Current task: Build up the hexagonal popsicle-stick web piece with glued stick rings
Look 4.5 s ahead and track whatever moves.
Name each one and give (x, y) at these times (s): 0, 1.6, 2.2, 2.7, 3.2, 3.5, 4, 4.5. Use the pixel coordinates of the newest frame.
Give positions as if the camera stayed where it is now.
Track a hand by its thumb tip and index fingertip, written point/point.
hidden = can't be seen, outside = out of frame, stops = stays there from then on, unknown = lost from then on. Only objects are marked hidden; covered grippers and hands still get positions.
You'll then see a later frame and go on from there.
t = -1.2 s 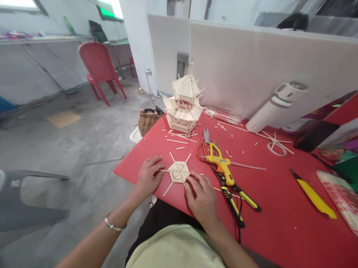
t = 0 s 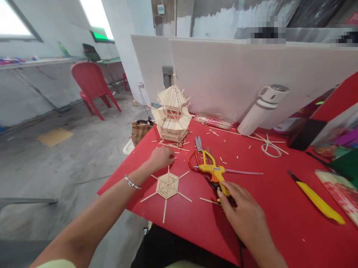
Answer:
short wooden stick: (175, 157) (156, 188) stops
left hand: (173, 159)/(173, 159) (159, 187)/(157, 186) (161, 187)/(157, 186) unknown
right hand: (222, 193)/(222, 183) (223, 187)/(227, 179) (188, 204)/(185, 198) stops

